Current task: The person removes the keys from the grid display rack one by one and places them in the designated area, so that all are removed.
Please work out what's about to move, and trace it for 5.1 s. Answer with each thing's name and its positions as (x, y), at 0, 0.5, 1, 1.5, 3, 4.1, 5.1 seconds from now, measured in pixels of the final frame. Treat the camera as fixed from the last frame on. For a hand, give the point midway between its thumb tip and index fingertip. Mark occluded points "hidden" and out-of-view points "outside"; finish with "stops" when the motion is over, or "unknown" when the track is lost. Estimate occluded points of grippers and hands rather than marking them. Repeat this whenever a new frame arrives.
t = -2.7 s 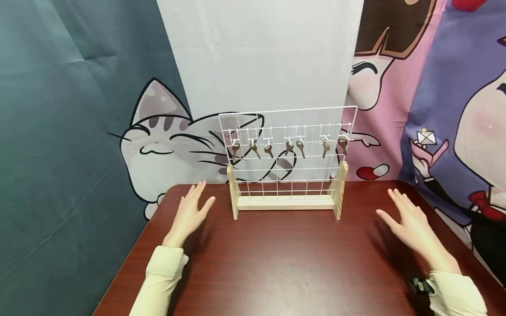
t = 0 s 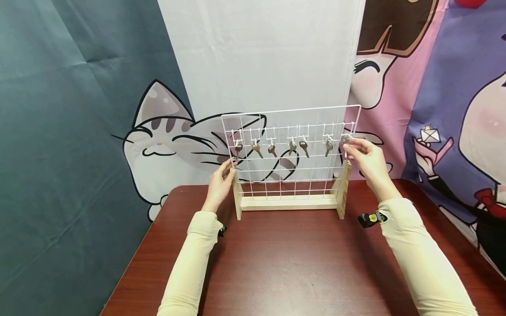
silver metal key: (345, 143) (349, 147) (352, 150) (361, 144) (275, 211) (259, 236) (256, 242)
right hand: (346, 142) (349, 143) (353, 143) (363, 140) (275, 210) (260, 236) (260, 242)

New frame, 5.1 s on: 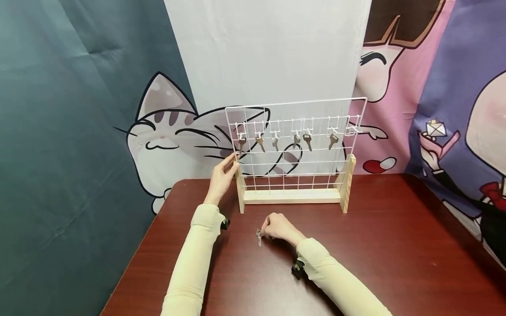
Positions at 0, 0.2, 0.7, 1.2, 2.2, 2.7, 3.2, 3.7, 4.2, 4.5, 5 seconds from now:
right hand: (263, 236) (263, 235) (263, 234) (264, 231) (310, 204) (331, 176) (336, 149) (332, 139) (330, 137) (335, 136) (339, 136)

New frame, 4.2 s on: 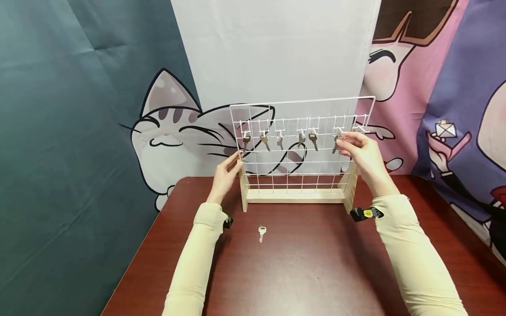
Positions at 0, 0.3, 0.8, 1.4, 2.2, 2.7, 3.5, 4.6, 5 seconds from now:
silver metal key: (337, 142) (340, 143) (345, 145) (335, 151) (300, 184) (287, 201) (276, 228) stops
right hand: (337, 137) (341, 136) (346, 136) (333, 145) (298, 180) (287, 197) (276, 224) (274, 227) (272, 228)

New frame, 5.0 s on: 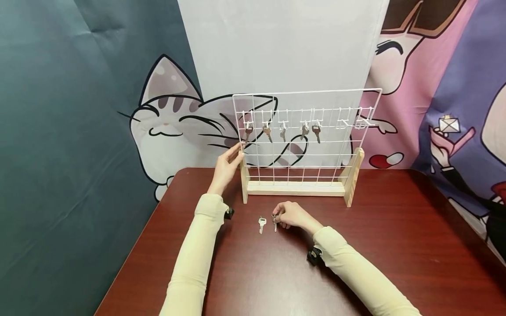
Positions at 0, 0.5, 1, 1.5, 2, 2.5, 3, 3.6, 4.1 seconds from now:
right hand: (273, 220) (273, 219) (273, 220) (281, 218) (302, 200) (322, 167) (320, 140) (316, 131) (320, 133)

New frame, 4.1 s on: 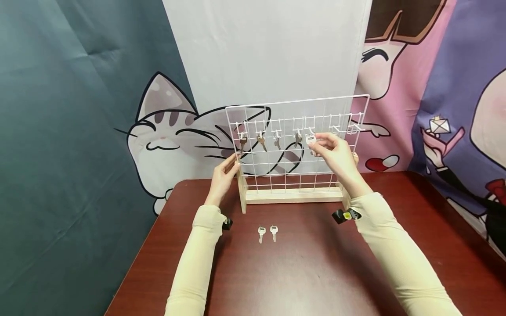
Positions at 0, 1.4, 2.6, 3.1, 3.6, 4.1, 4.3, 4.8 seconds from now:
silver metal key: (311, 143) (307, 173) (294, 215) (289, 225) (287, 229) stops
right hand: (311, 139) (304, 169) (292, 213) (288, 223) (285, 228) stops

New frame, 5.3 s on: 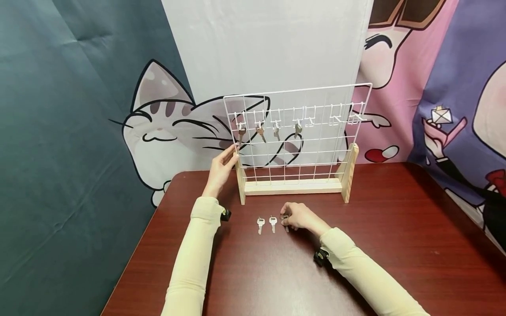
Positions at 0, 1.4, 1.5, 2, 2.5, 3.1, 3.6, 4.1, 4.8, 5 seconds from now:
right hand: (282, 221) (287, 223) (287, 223) (292, 213) (301, 184) (309, 149) (301, 131) (296, 129) stops

